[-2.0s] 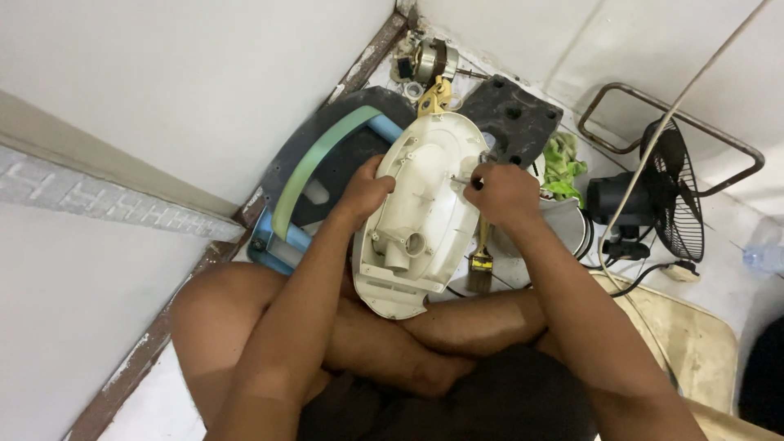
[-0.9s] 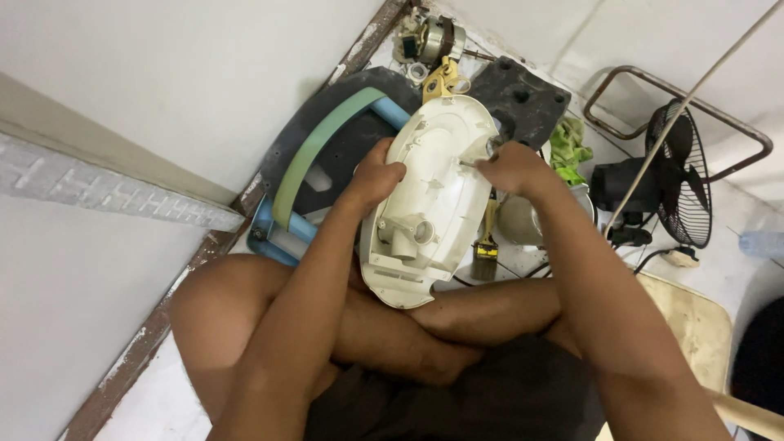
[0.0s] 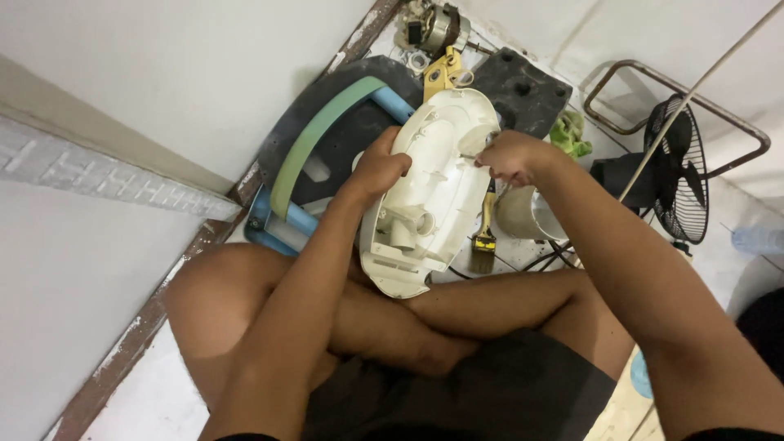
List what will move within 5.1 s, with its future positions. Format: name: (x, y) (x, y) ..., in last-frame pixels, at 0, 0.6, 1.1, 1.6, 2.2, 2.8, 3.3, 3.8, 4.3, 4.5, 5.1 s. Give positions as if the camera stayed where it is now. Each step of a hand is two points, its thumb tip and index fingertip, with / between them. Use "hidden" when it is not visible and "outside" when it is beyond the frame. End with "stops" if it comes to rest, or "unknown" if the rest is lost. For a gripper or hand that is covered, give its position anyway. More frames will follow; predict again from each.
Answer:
right hand: (479, 159)/(483, 172) (479, 157)/(476, 168) (489, 173)/(491, 167) (471, 169)/(474, 163) (489, 162)/(478, 158) (471, 172)/(481, 153) (483, 172)/(469, 169) (480, 162)/(489, 177) (481, 172)/(490, 162) (485, 158)/(485, 143) (484, 156)/(492, 145)

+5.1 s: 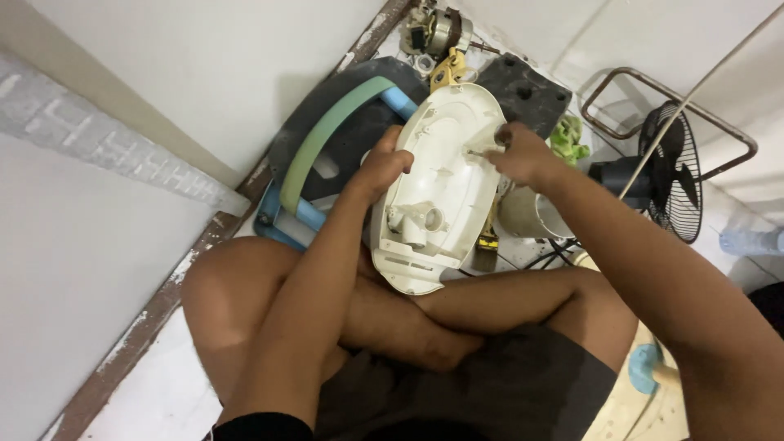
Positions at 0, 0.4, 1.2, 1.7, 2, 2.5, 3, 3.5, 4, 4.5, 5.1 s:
cream and yellow oval plastic housing: (437, 187) (439, 187) (438, 187) (436, 186) (436, 184) (437, 185) (436, 185) (437, 183) (439, 184) (441, 183) (454, 184)
black-handled screwdriver: (490, 156) (483, 155) (484, 156) (488, 157) (489, 156) (487, 157) (483, 156) (478, 154) (551, 162) hidden hidden
right hand: (489, 153)/(496, 143) (490, 154)/(490, 148) (485, 152)/(486, 147) (498, 148)/(497, 140) (491, 162)/(485, 137) (496, 160)/(502, 161) (497, 156)/(498, 158) (471, 154)/(473, 151) (538, 163)/(540, 164) (472, 215)/(487, 198) (429, 227)/(442, 205)

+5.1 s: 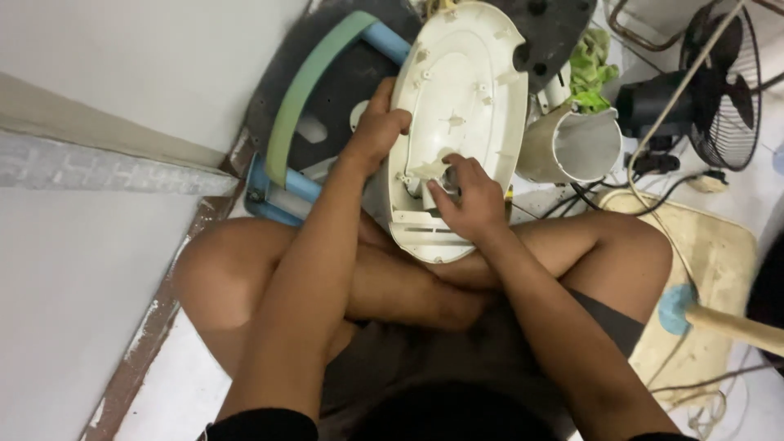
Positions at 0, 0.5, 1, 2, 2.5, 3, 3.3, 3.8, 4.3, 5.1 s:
cream and yellow oval plastic housing: (456, 131) (457, 127) (460, 127) (467, 131) (471, 123) (471, 124) (473, 124) (473, 126) (470, 125) (451, 124)
left hand: (404, 125)/(411, 89) (405, 121)/(414, 84) (415, 118)/(425, 80) (421, 150)/(434, 111) (436, 151)/(428, 107) (438, 149)/(428, 106) (444, 147)/(426, 103) (441, 145)/(428, 109) (428, 140)/(419, 113) (404, 125)/(393, 93)
right hand: (431, 185)/(445, 157) (434, 180)/(451, 154) (437, 178)/(448, 156) (448, 173)/(462, 151) (461, 172)/(471, 149) (465, 170)/(473, 149) (462, 168)/(473, 148) (454, 180)/(468, 155) (459, 190)/(465, 140) (500, 141)/(501, 142)

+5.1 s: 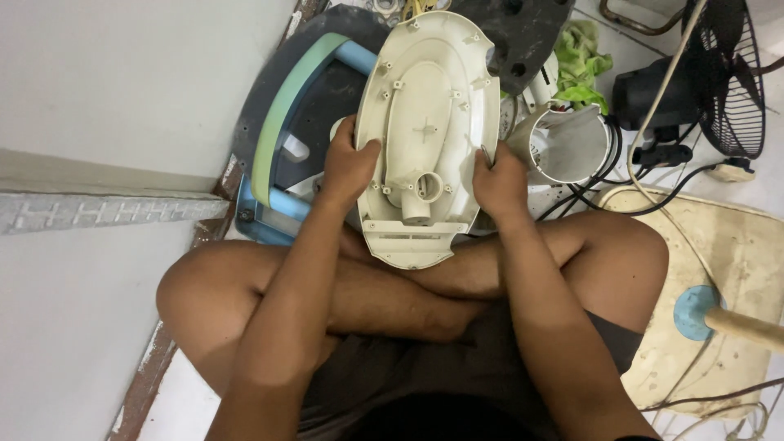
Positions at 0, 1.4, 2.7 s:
cream and yellow oval plastic housing: (426, 138) (396, 130) (413, 162)
left hand: (375, 144)/(364, 113) (419, 174)/(397, 152) (422, 175)/(407, 140)
right hand: (480, 150)/(483, 151) (495, 146)/(494, 123) (489, 157)/(484, 147)

